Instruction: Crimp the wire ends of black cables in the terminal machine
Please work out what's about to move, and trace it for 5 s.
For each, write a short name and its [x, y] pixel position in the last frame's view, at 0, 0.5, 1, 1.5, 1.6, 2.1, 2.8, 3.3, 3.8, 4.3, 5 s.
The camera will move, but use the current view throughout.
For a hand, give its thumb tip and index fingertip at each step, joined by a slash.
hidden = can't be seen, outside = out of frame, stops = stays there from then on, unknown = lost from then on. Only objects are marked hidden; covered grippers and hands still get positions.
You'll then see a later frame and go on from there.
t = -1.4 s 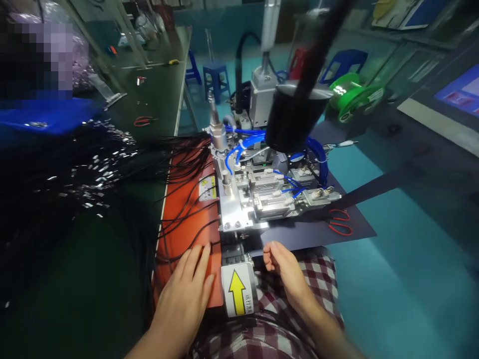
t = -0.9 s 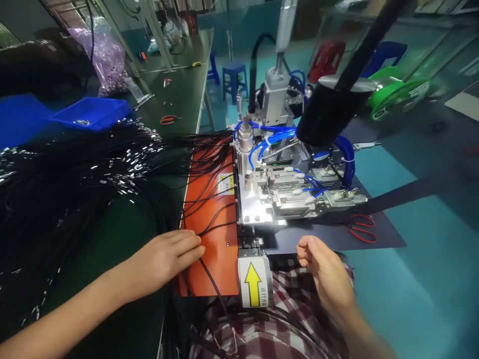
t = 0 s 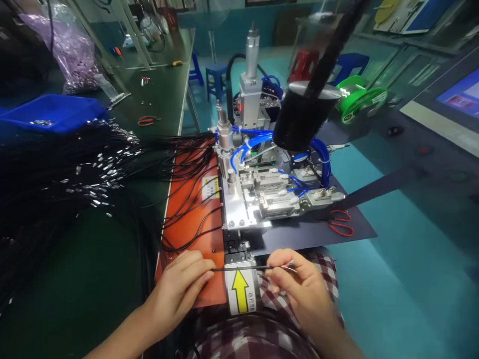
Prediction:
black cable with stripped wire ends: [228, 269] [227, 309] [235, 287] [242, 267] [242, 267] [240, 263] [241, 268] [241, 268] [245, 267] [247, 268] [250, 275]
left hand: [207, 271]/[217, 275] [204, 308]/[215, 298] [246, 291]/[247, 293] [247, 262]/[250, 277] [247, 261]/[250, 274] [246, 266]/[248, 260] [246, 254]/[245, 265] [245, 254]/[247, 269] [250, 262]/[250, 262] [250, 264]/[250, 274] [255, 271]/[250, 286]
right hand: [269, 267]/[273, 269] [251, 294]/[257, 295] [253, 274]/[254, 275] [259, 255]/[257, 262] [257, 256]/[256, 262] [247, 268]/[249, 275] [247, 274]/[251, 283] [247, 273]/[250, 281] [248, 269]/[252, 280] [258, 263]/[258, 267] [257, 266]/[256, 271]

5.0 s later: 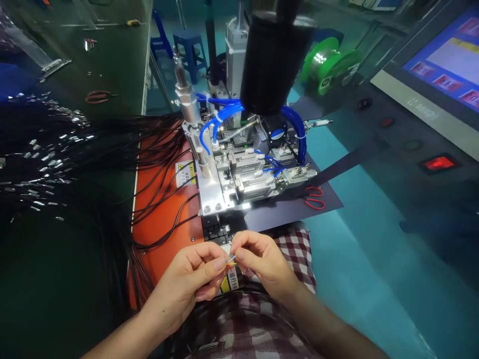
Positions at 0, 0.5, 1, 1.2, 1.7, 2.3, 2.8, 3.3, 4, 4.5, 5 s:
black cable with stripped wire ends: [227, 261] [227, 262] [228, 267] [226, 258] [224, 254] [224, 252] [218, 238] [223, 230] stops
left hand: [231, 257]/[227, 272] [231, 260]/[227, 273] [233, 263]/[232, 272] [228, 256]/[229, 264] [227, 252]/[226, 263] [228, 247]/[226, 259] [212, 243]/[220, 240] [210, 240]/[224, 230] stops
right hand: [233, 251]/[234, 255] [233, 253]/[233, 259] [233, 254]/[237, 264] [237, 247]/[237, 256] [232, 250]/[235, 260] [233, 247]/[234, 259] [235, 227]/[238, 236] [232, 223]/[235, 231] stops

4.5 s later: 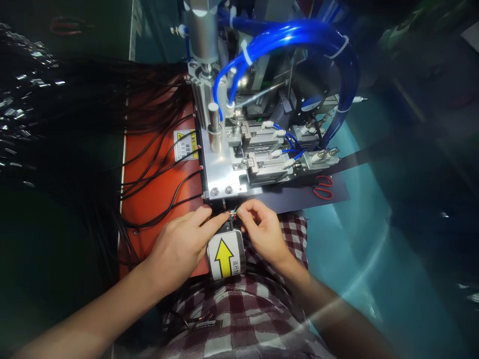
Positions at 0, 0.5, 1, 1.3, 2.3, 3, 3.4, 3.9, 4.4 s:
left hand: [214, 226]/[228, 214] [214, 226]/[227, 215] [214, 229]/[228, 215] [215, 230]/[227, 215] [215, 226]/[227, 217] [213, 225]/[227, 216] [214, 226]/[227, 215] [214, 225]/[226, 216] [197, 227]/[207, 218]

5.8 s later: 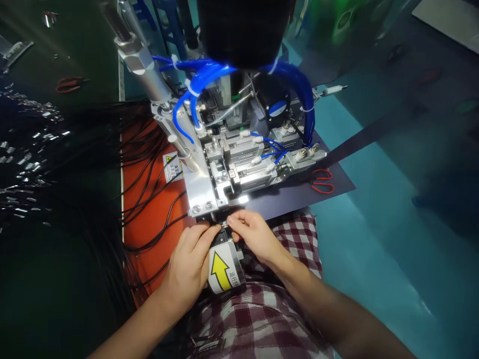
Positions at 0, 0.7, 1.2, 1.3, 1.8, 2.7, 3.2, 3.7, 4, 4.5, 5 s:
black cable with stripped wire ends: [219, 226] [216, 230] [190, 242] [189, 243] [169, 226] stops
black cable with stripped wire ends: hidden hidden hidden hidden hidden [205, 267] [216, 266] [218, 267] [215, 262] [213, 259] [212, 258]
left hand: [207, 244]/[219, 229] [202, 246]/[216, 230] [185, 273]/[181, 242] [182, 275]/[179, 244] [151, 272]/[179, 260] [183, 285]/[192, 277] [219, 270]/[226, 276] [224, 266]/[223, 273] [221, 260]/[217, 268] stops
right hand: [227, 218]/[230, 228] [225, 219]/[229, 228] [225, 218]/[229, 229] [235, 213]/[231, 225] [254, 220]/[250, 228] [235, 261]/[231, 251] [230, 261]/[223, 265] [236, 239]/[229, 235] [227, 251]/[227, 251] [222, 256]/[225, 257] [220, 256]/[224, 256]

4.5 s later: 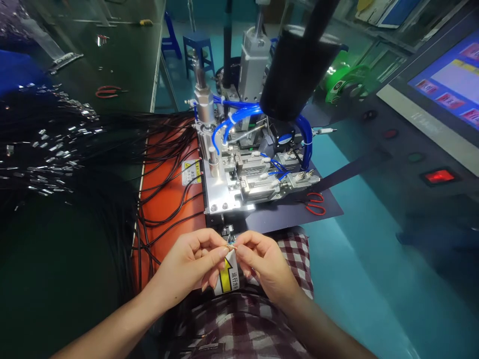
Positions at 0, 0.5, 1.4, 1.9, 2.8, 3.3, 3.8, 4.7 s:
left hand: [233, 247]/[227, 256] [233, 246]/[227, 255] [230, 245]/[225, 254] [230, 248]/[223, 254] [225, 236]/[220, 244] [230, 240]/[229, 245] [227, 240]/[224, 247] [231, 247]/[227, 253]
right hand: [236, 246]/[236, 249] [234, 245]/[236, 248] [238, 245]/[236, 246] [235, 243]/[237, 245] [229, 251]/[228, 257] [233, 249]/[230, 255] [228, 251]/[225, 256] [232, 242]/[234, 250]

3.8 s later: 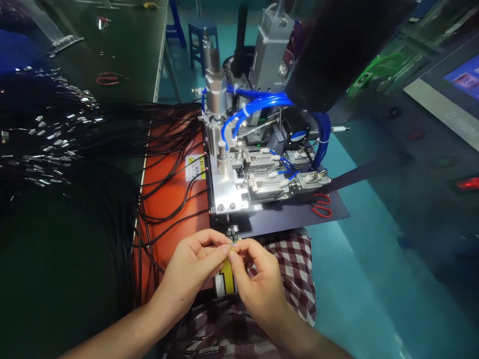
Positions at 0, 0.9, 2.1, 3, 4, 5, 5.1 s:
black cable with stripped wire ends: [228, 247] [232, 254] [230, 253] [229, 252] [232, 234] [234, 229] [234, 230]
left hand: [234, 242]/[230, 248] [238, 250]/[232, 255] [234, 248]/[228, 255] [235, 250]/[228, 257] [225, 239]/[236, 236] [222, 240]/[238, 228] [222, 240]/[236, 228]
right hand: [233, 253]/[230, 257] [239, 244]/[240, 252] [238, 251]/[236, 253] [239, 253]/[235, 260] [245, 227]/[247, 238] [243, 223]/[246, 233] [243, 224]/[245, 232]

